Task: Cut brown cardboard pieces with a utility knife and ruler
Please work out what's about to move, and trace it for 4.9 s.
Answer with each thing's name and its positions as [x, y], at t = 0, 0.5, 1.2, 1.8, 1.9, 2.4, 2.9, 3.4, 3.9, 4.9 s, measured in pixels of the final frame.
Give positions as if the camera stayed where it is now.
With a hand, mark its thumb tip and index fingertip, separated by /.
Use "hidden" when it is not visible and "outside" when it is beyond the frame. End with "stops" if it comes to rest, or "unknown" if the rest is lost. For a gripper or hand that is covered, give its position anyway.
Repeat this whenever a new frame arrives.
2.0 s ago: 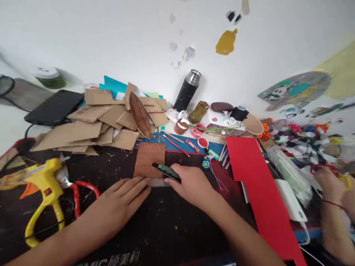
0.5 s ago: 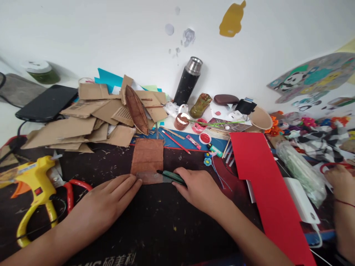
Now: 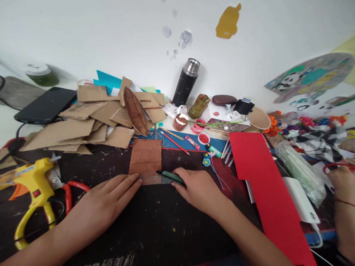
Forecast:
left hand: [119, 195]/[142, 182] [115, 199]/[141, 181] [116, 201]/[139, 183] [116, 201]/[139, 182] [116, 201]/[139, 182] [117, 200]/[137, 184] [112, 200]/[140, 183] [114, 201]/[140, 183] [113, 201]/[140, 184] [119, 201]/[144, 180]

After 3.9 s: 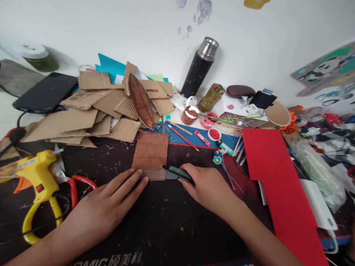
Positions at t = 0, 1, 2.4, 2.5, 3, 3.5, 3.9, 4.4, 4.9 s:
left hand: [119, 196]/[147, 181] [126, 197]/[151, 177] [127, 198]/[146, 180] stops

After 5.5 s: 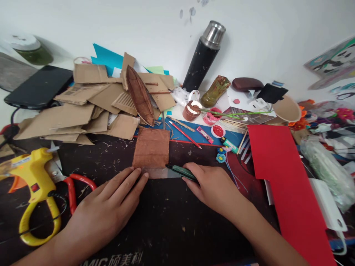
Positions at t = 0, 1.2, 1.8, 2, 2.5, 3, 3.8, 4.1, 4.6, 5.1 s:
left hand: [133, 195]/[147, 178] [136, 201]/[147, 182] stops

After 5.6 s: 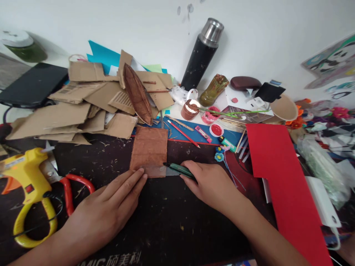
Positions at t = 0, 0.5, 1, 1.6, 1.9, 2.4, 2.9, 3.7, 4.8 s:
green utility knife: [180, 169] [180, 169] [180, 170] [183, 171] [187, 173] [176, 182] [167, 181] [163, 170] [163, 169]
left hand: [132, 199]/[145, 180] [133, 202]/[144, 181] [133, 200]/[148, 179] [139, 196]/[155, 173] [138, 197]/[152, 181] [136, 200]/[154, 180] [139, 200]/[154, 180] [137, 203]/[155, 179] [140, 205]/[154, 179]
right hand: [183, 175]/[184, 170] [183, 176]/[183, 170] [183, 176]/[183, 170] [183, 178]/[181, 172] [178, 186]/[183, 186] [173, 189]/[163, 173] [170, 203]/[157, 168] [164, 181]/[157, 162] [174, 180]/[161, 163]

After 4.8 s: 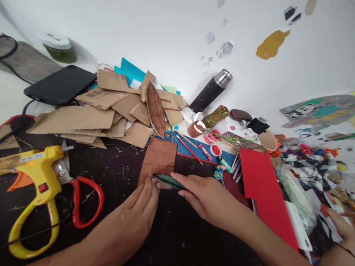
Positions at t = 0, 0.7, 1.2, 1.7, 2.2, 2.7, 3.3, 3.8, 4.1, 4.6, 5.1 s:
right hand: [181, 192]/[169, 175] [181, 192]/[168, 175] [185, 191]/[169, 175] [196, 198]/[167, 175] [197, 196]/[169, 175] [194, 193]/[168, 174] [196, 193]/[169, 173] [201, 194]/[172, 174] [191, 191]/[173, 174] [188, 191]/[173, 174] [188, 191]/[171, 174]

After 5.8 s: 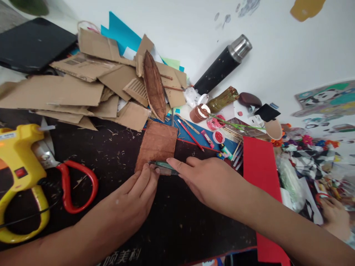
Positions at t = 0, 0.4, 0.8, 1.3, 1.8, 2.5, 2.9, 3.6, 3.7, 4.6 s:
green utility knife: [168, 166] [170, 168] [169, 167] [172, 167] stops
right hand: [191, 176]/[169, 160] [195, 178]/[170, 159] [191, 176]/[169, 159] [196, 177]/[173, 159] [199, 180]/[174, 160] [199, 181]/[176, 162] [200, 179]/[179, 162] [198, 180]/[176, 161] stops

